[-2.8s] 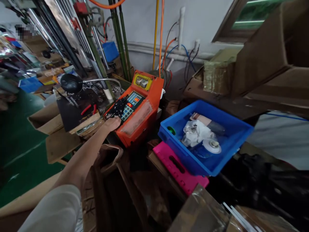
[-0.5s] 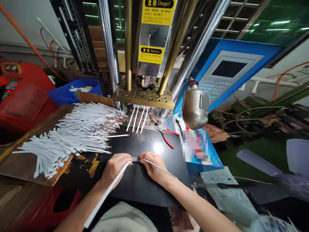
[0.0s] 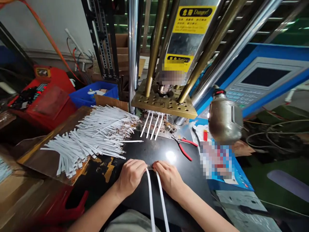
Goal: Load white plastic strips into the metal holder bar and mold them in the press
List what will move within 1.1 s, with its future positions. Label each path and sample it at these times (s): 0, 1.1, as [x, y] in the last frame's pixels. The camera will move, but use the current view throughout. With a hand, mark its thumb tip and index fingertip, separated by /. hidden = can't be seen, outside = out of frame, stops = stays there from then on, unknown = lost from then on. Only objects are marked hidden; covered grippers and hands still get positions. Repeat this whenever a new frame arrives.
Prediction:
metal holder bar: [150, 168] [144, 168]
white plastic strip: [151, 201] [152, 194]
white plastic strip: [163, 201] [171, 197]
white plastic strip: [130, 141] [175, 172]
left hand: [145, 167]/[147, 171] [133, 150]/[133, 147]

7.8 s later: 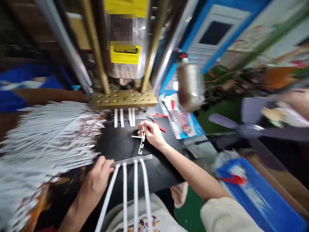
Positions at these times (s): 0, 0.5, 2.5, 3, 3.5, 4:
metal holder bar: [131, 160] hidden [127, 167] [128, 165] [134, 164] [124, 165]
white plastic strip: hidden hidden [73, 161] [115, 200] [132, 196] [125, 193]
white plastic strip: hidden hidden [161, 170] [133, 191] [131, 198] [131, 198]
white plastic strip: hidden hidden [118, 142] [118, 142] [119, 143] [128, 132]
right hand: [143, 126]/[141, 129] [198, 165]/[196, 160] [140, 168]/[138, 171] [135, 165]/[134, 170] [142, 150]/[135, 152] [150, 143]/[147, 147]

